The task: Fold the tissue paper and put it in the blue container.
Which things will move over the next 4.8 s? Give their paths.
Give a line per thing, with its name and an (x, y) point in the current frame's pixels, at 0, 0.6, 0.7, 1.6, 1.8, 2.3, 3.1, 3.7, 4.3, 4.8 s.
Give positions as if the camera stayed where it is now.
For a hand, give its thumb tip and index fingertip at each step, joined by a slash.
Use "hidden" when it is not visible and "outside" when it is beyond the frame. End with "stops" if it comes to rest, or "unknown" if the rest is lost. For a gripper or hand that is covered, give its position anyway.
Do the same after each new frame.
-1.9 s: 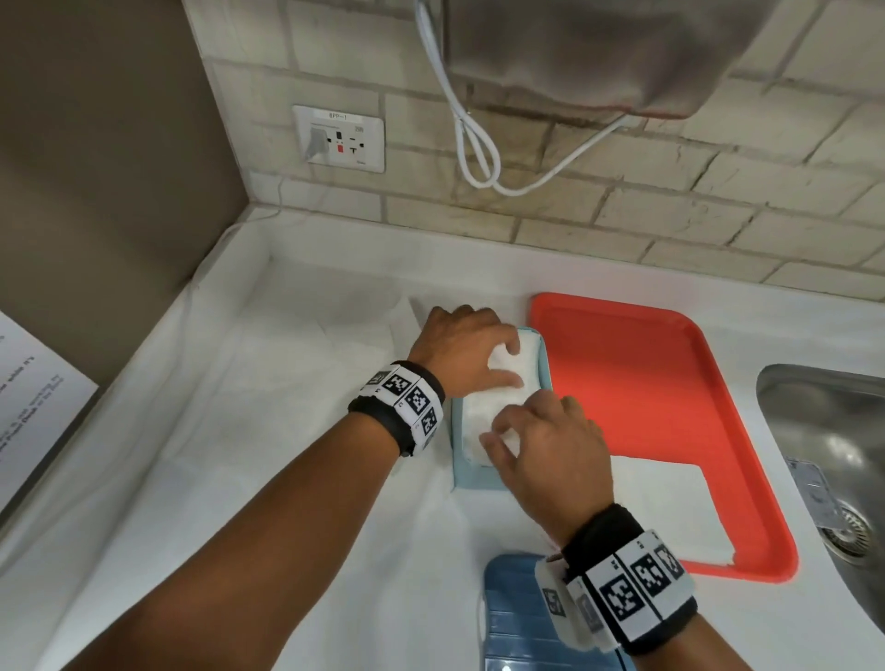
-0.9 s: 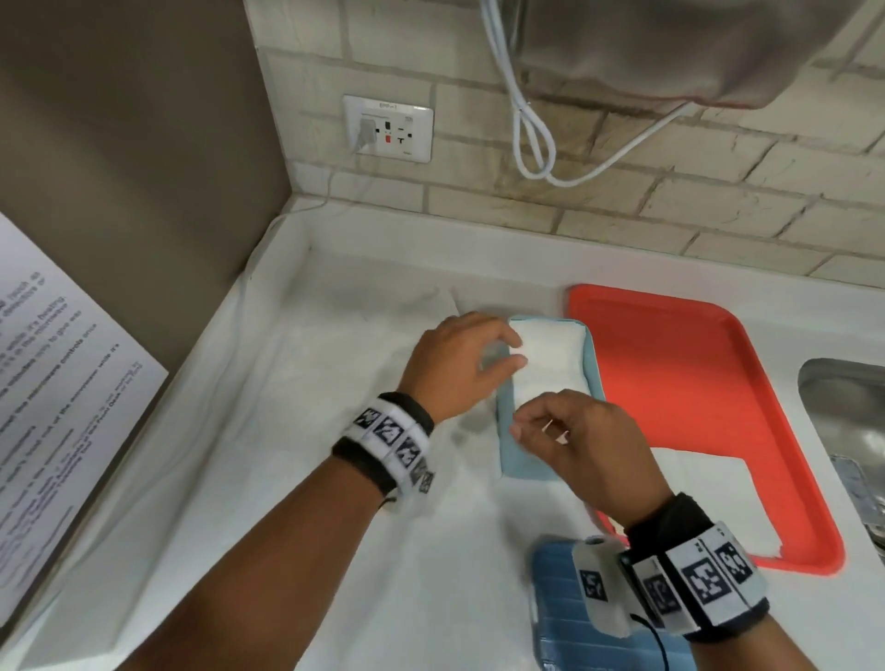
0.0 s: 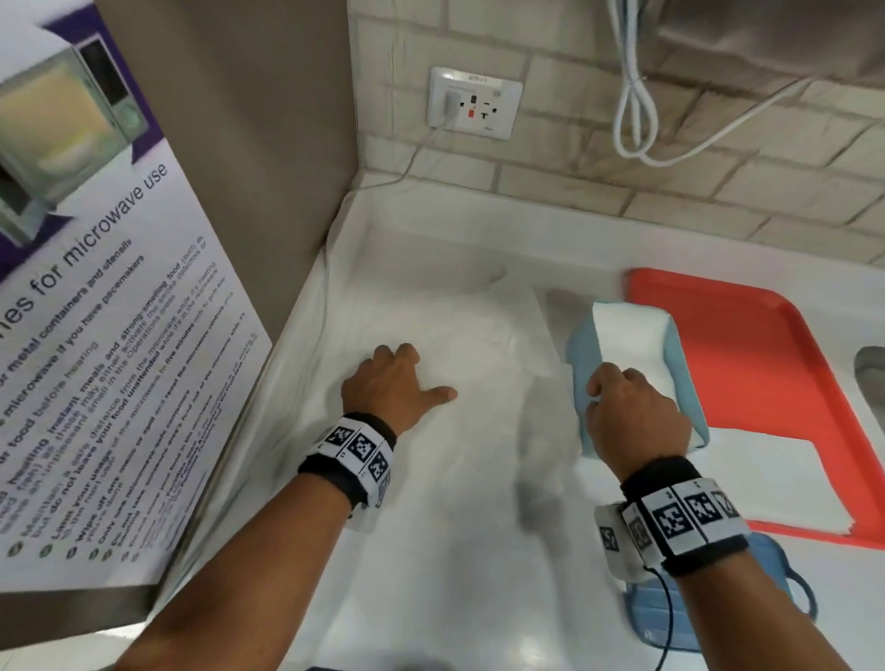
white tissue paper: hidden (435, 355) (435, 355) (422, 359) (415, 354) (402, 348) (392, 317) (421, 332) (464, 323) (456, 327)
white tissue paper: hidden hidden hidden hidden hidden (483, 376) (491, 345) (466, 334) hidden hidden
left hand: (454, 390)/(413, 359) (431, 379)/(432, 385) (437, 375)/(426, 385) (419, 302)/(420, 296) (414, 311)/(415, 304) (394, 292)/(401, 295) (383, 282)/(394, 276) (437, 281)/(454, 275) (419, 256)/(452, 266) (446, 281)/(447, 273)
right hand: (605, 402)/(598, 394) (465, 377)/(487, 365) (453, 370)/(480, 356) (477, 408)/(483, 420) (493, 387)/(501, 380) (500, 366)/(513, 360) (512, 314)/(511, 305) (504, 274)/(509, 282) (497, 268)/(499, 276) (473, 297)/(486, 274)

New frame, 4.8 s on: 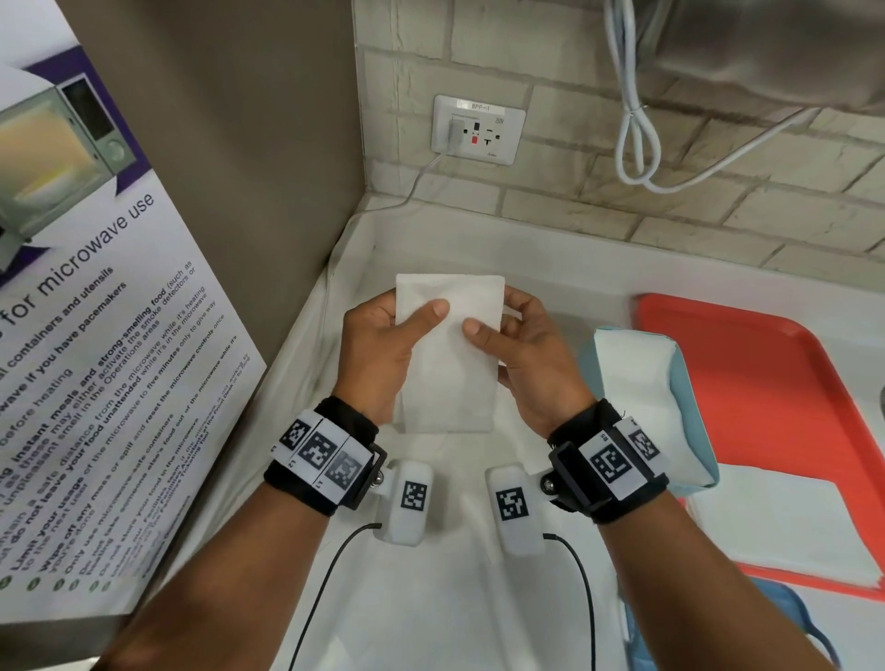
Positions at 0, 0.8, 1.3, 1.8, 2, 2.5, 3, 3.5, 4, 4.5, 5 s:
white tissue paper: (449, 353) (407, 335) (402, 344) (406, 332) (390, 341) (442, 365) (442, 361) (418, 342) (379, 320) (375, 327) (377, 330)
white tissue paper: hidden (506, 351) (505, 346) (497, 327) (468, 329) hidden hidden hidden hidden hidden hidden
left hand: (440, 307)/(442, 298) (401, 299)/(396, 287) (389, 300)/(383, 287) (390, 288)/(400, 283) (410, 300)/(422, 293) (400, 270)/(420, 291) (400, 259)/(432, 277) (409, 291)/(403, 270) (375, 288)/(364, 267) (370, 294)/(362, 275) (370, 292)/(363, 275)
right hand: (467, 323)/(482, 300) (499, 340)/(539, 332) (537, 337)/(534, 343) (509, 285)/(512, 298) (502, 317)/(491, 298) (464, 356)/(467, 334) (464, 350)/(474, 351) (447, 396)/(458, 402) (492, 363)/(515, 376) (522, 335)/(522, 342) (490, 358)/(518, 380)

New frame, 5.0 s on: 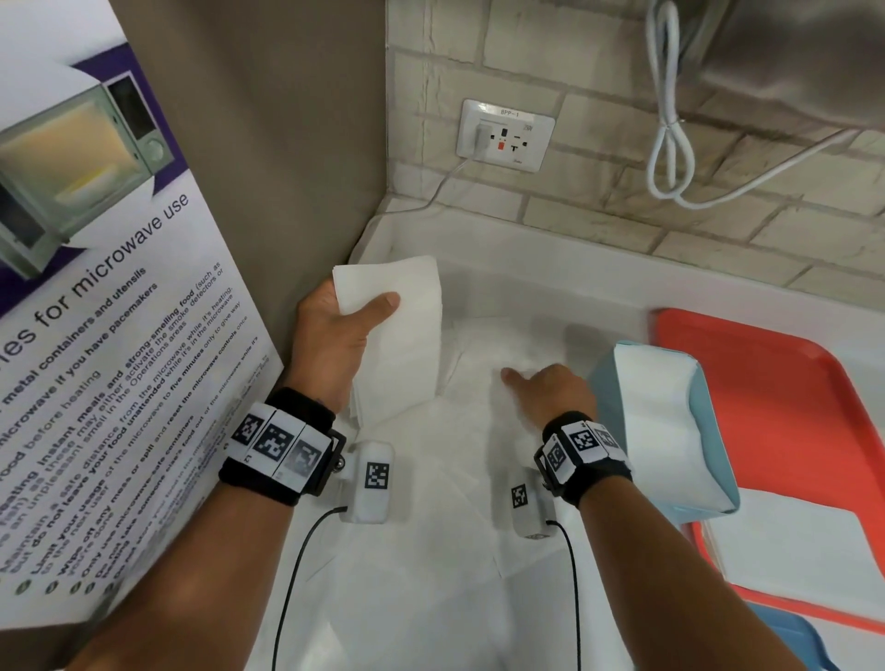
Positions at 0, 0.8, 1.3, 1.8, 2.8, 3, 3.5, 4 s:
white tissue paper: (397, 336) (401, 329) (459, 358) (455, 346) (396, 328) (395, 327) (398, 330) (410, 346)
white tissue paper: (487, 367) (488, 323) hidden hidden hidden hidden hidden hidden
white tissue paper: hidden hidden hidden hidden (480, 365) (480, 353) (490, 327) (475, 363)
left hand: (391, 298)/(386, 280) (397, 284)/(402, 272) (428, 282)/(447, 285) (450, 295)/(446, 278) (385, 280)/(383, 265) (386, 282)/(383, 267) (389, 282)/(386, 268) (420, 276)/(429, 266)
right hand: (506, 367)/(533, 391) (502, 326)/(484, 304) (474, 303)/(471, 327) (464, 321)/(485, 306) (486, 358)/(530, 343) (484, 362)/(520, 344) (509, 290)/(514, 305) (501, 291)/(513, 318)

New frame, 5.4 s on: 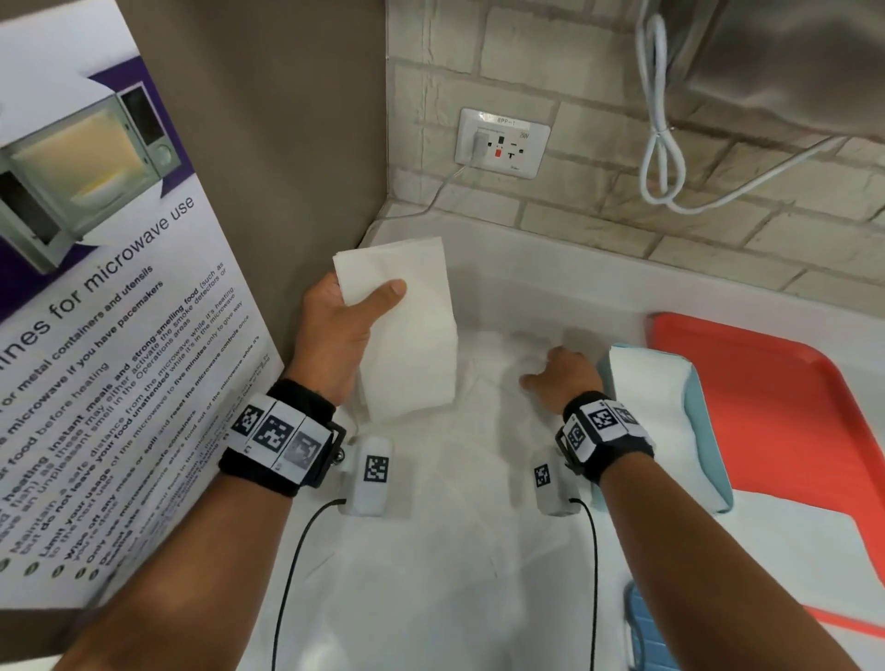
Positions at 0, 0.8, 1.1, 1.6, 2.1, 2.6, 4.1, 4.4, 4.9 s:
white tissue paper: (405, 328) (401, 335) (401, 326) (418, 361) (407, 345) (456, 375) (463, 378) (454, 402) (459, 402)
white tissue paper: (505, 394) (512, 377) (540, 338) (485, 375) (489, 358) (470, 382) hidden hidden hidden
left hand: (398, 288)/(393, 267) (393, 293)/(390, 276) (395, 283)/(395, 269) (421, 288)/(440, 278) (379, 288)/(407, 282) (404, 274)/(439, 276) (424, 377)/(418, 345) (420, 402)/(411, 381) (432, 411)/(422, 388)
right hand: (525, 375)/(547, 362) (518, 345)/(526, 333) (541, 292)/(554, 289) (512, 286)/(525, 280) (528, 282)/(534, 256) (480, 289)/(489, 285) (509, 394)/(511, 378) (499, 416)/(499, 391) (516, 430)/(514, 411)

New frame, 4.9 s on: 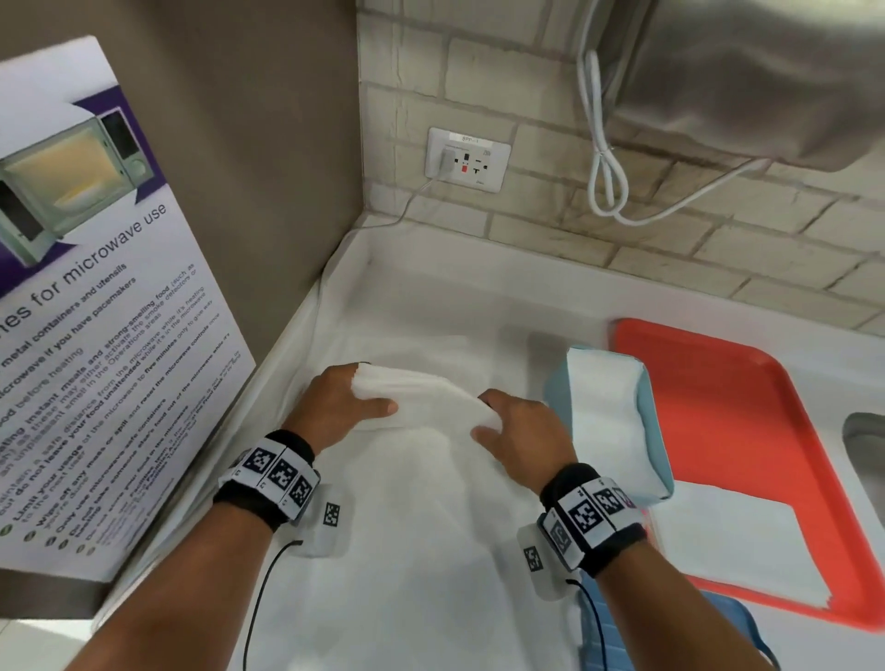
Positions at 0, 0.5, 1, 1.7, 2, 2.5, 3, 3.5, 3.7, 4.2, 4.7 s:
white tissue paper: (422, 398) (586, 372) (631, 419) (634, 420) (654, 417) (644, 420) (592, 401) stops
white tissue paper: hidden hidden hidden hidden hidden hidden hidden (488, 451) (488, 451) (500, 428) (523, 386)
left hand: (398, 408)/(388, 386) (555, 320)/(540, 300) (610, 366)/(600, 342) (630, 382)/(612, 364) (617, 442)/(624, 393) (613, 452)/(621, 398) (486, 366)/(484, 367) (378, 403)/(377, 413) (377, 401)/(376, 410) (465, 397)/(461, 370) (509, 373)/(506, 348)
right hand: (475, 424)/(475, 407) (587, 402)/(596, 387) (618, 451)/(651, 412) (618, 447)/(638, 438) (571, 486)/(584, 477) (584, 493)/(576, 479) (564, 442)/(569, 441) (515, 428)/(517, 438) (517, 421)/(521, 429) (491, 392)/(510, 375) (488, 342)/(497, 344)

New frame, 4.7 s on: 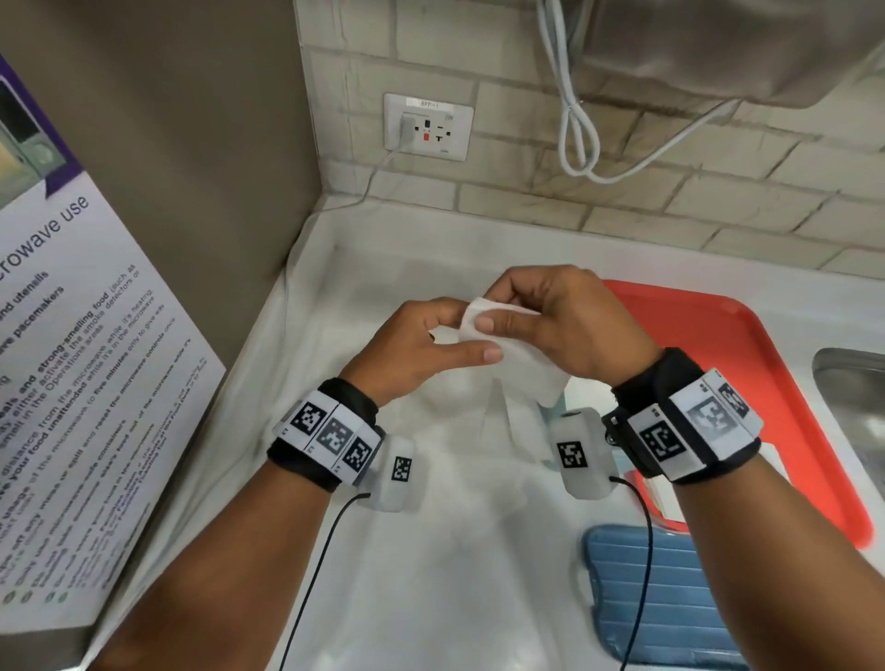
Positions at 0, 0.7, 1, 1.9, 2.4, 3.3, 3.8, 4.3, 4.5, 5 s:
white tissue paper: (514, 360) (407, 334) (376, 343) (366, 352) (376, 376) (366, 349) (379, 353) (360, 337) (356, 334) (389, 383)
white tissue paper: hidden hidden (477, 404) (462, 378) (422, 383) hidden hidden hidden hidden hidden
white tissue paper: hidden hidden hidden hidden hidden hidden (470, 397) (478, 370) (487, 302) (418, 295)
left hand: (499, 349)/(493, 323) (392, 288)/(403, 281) (367, 320)/(371, 306) (359, 324)/(361, 303) (387, 305)/(416, 320) (333, 289)/(350, 284) (347, 299)/(367, 294) (327, 297)/(345, 290) (320, 293)/(338, 288) (360, 299)/(368, 309)
right hand: (475, 319)/(484, 320) (495, 270)/(498, 286) (469, 371)/(496, 358) (446, 359)/(457, 354) (389, 341)/(429, 323) (413, 409)/(429, 417) (502, 382)/(500, 388) (468, 337)/(488, 324) (490, 268)/(505, 297) (463, 273)/(460, 286)

